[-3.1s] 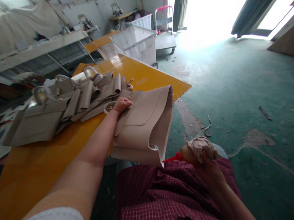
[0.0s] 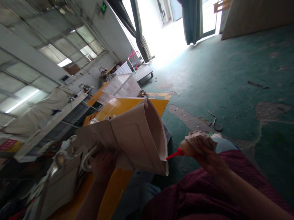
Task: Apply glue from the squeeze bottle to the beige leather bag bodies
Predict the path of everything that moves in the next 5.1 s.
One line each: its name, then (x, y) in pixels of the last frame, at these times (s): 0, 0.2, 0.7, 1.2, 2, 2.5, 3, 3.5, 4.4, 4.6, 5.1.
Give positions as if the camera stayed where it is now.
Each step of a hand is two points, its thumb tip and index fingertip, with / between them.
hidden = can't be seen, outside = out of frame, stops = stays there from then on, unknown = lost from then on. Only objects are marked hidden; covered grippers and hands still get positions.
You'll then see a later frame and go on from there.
glue squeeze bottle with red nozzle and rag wrap: (193, 145) (193, 145) (195, 147) (193, 149) (193, 141) (188, 140) (185, 140) (189, 141) (190, 146) (192, 149) (161, 124)
beige leather bag body: (131, 139) (130, 138) (132, 140) (131, 139) (130, 139) (130, 139) (130, 138) (129, 139) (128, 139) (127, 140) (120, 148)
left hand: (118, 151)/(112, 161) (118, 152)/(111, 163) (118, 152)/(111, 162) (118, 151)/(112, 161) (119, 151)/(111, 161) (118, 149)/(111, 161) (119, 149)/(111, 160) (118, 150)/(111, 160) (118, 151)/(111, 162) (116, 153)/(111, 164) (113, 158)/(116, 163)
right hand: (196, 138)/(194, 133) (196, 138)/(195, 133) (198, 140)/(197, 133) (196, 142)/(195, 135) (198, 137)/(198, 131) (192, 137)/(191, 130) (190, 130)/(189, 129) (194, 137)/(193, 131) (193, 141)/(191, 134) (198, 143)/(195, 137) (164, 110)/(163, 112)

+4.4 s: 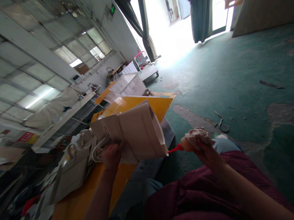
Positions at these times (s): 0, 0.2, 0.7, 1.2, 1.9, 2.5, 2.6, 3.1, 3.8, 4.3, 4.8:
glue squeeze bottle with red nozzle and rag wrap: (192, 142) (194, 145) (165, 119) (124, 84) (149, 142) (159, 167) (163, 166) (197, 130) (180, 114) (183, 122) (187, 132)
beige leather bag body: (133, 134) (132, 134) (125, 141) (116, 116) (116, 139) (132, 142) (132, 142) (136, 149) (135, 154) stops
left hand: (124, 143)/(117, 153) (122, 145)/(117, 155) (119, 150)/(121, 154) (109, 127)/(112, 128) (95, 129)/(99, 140) (118, 141)/(113, 143) (115, 141)/(111, 142) (117, 157)/(115, 150) (115, 160)/(112, 154) (116, 161)/(113, 154) (115, 163)/(114, 154)
right hand: (195, 137)/(194, 131) (200, 140)/(198, 134) (168, 106)/(167, 107) (129, 71)/(128, 72) (156, 131)/(152, 125) (164, 156)/(158, 150) (167, 156)/(161, 150) (200, 121)/(197, 119) (179, 107)/(180, 106) (182, 116)/(184, 114) (187, 125)/(187, 122)

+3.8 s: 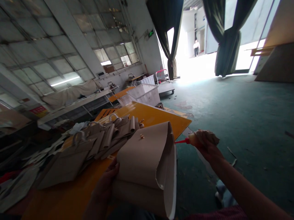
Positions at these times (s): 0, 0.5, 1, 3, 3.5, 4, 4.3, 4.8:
glue squeeze bottle with red nozzle and rag wrap: (198, 139) (202, 149) (205, 162) (208, 150) (219, 169) (235, 168) (234, 165) (222, 159)
beige leather bag body: (143, 166) (144, 167) (144, 168) (145, 166) (145, 141) (145, 117) (160, 145) (160, 147)
left hand: (123, 164)/(120, 157) (123, 166)/(121, 158) (123, 168)/(122, 158) (134, 147)/(136, 145) unknown
right hand: (200, 132)/(201, 131) (203, 142)/(205, 141) (206, 154)/(207, 151) (212, 143)/(213, 145) (218, 162)/(220, 161) (229, 170)/(238, 165) (238, 156)/(236, 154) (229, 153)/(224, 149)

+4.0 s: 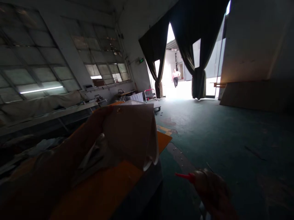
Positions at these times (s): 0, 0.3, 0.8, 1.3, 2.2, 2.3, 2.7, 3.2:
glue squeeze bottle with red nozzle and rag wrap: (205, 183) (206, 180) (197, 174) (193, 177) (193, 189) (192, 193) (192, 190) (192, 189)
beige leather bag body: (130, 134) (142, 164) stops
left hand: (114, 110)/(118, 112) (126, 145)/(125, 145) (125, 159)/(127, 157) stops
right hand: (201, 186)/(208, 179) (208, 171)/(207, 168) (202, 168)/(197, 164) (194, 168)/(196, 169) (193, 177)/(195, 179) (193, 180)/(195, 182) (195, 180)/(195, 179) (195, 181)/(197, 178)

